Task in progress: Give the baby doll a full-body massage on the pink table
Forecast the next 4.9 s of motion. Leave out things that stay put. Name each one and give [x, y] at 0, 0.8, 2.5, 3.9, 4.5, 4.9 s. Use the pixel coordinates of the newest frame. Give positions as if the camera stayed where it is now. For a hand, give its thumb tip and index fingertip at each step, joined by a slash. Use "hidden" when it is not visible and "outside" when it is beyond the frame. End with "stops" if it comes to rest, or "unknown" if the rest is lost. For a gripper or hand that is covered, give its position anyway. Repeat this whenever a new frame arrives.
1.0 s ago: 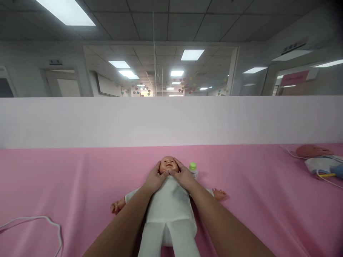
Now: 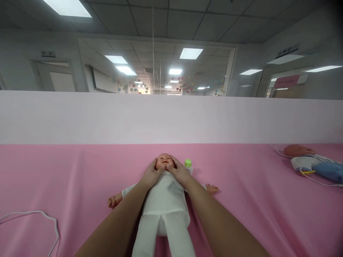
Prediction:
left hand: [164, 165]/[157, 158] [158, 160]/[160, 158] [191, 157]/[196, 164] [142, 162]/[155, 159] [131, 164]/[153, 164] [147, 168]/[168, 169]
right hand: [167, 165]/[170, 155] [173, 161]/[170, 155] [186, 171]/[185, 155] [136, 224]/[142, 186] [143, 223]/[147, 184] [143, 226]/[148, 180]

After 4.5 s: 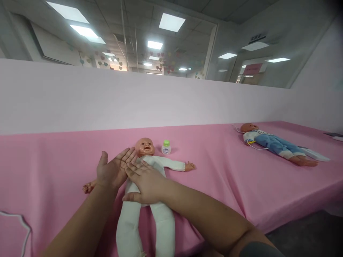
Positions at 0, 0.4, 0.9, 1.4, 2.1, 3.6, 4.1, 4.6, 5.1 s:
left hand: [104, 151]/[130, 149] [123, 153]/[145, 152] [107, 153]/[128, 150] [130, 152]/[147, 153] [143, 191]/[140, 167] [142, 174]/[139, 162] [140, 173]/[138, 163] [141, 175]/[139, 163] [148, 186]/[153, 173]
right hand: [121, 200]/[124, 167] [121, 202]/[124, 164] [116, 222]/[118, 177] [132, 186]/[136, 160] [147, 201]/[140, 181] [159, 178]/[160, 163] [147, 200]/[137, 200] [154, 173]/[155, 159] [157, 171]/[160, 160]

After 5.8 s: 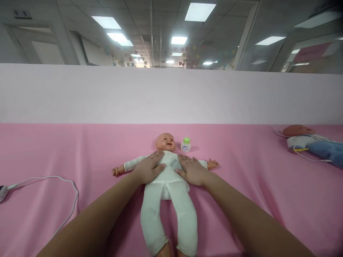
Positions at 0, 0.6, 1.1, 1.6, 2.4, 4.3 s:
left hand: [164, 164]/[162, 153] [156, 161]/[155, 154] [156, 162]/[155, 154] [176, 199]/[181, 171] [159, 161]/[156, 153] [128, 153]/[125, 149]
right hand: [175, 170]/[178, 156] [160, 213]/[150, 193] [171, 171]/[174, 154] [177, 176]/[180, 156] [175, 174]/[173, 164] [206, 148]/[207, 152]

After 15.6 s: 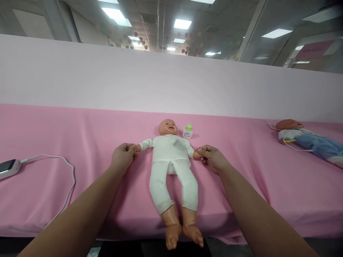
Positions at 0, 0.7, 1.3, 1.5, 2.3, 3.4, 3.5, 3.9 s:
right hand: [198, 149]/[201, 153] [196, 151]/[197, 153] [202, 148]/[200, 147] [202, 148]/[200, 147] [199, 145]/[201, 148] [205, 145]/[210, 141] [202, 142]/[206, 143] [192, 141]/[195, 140]

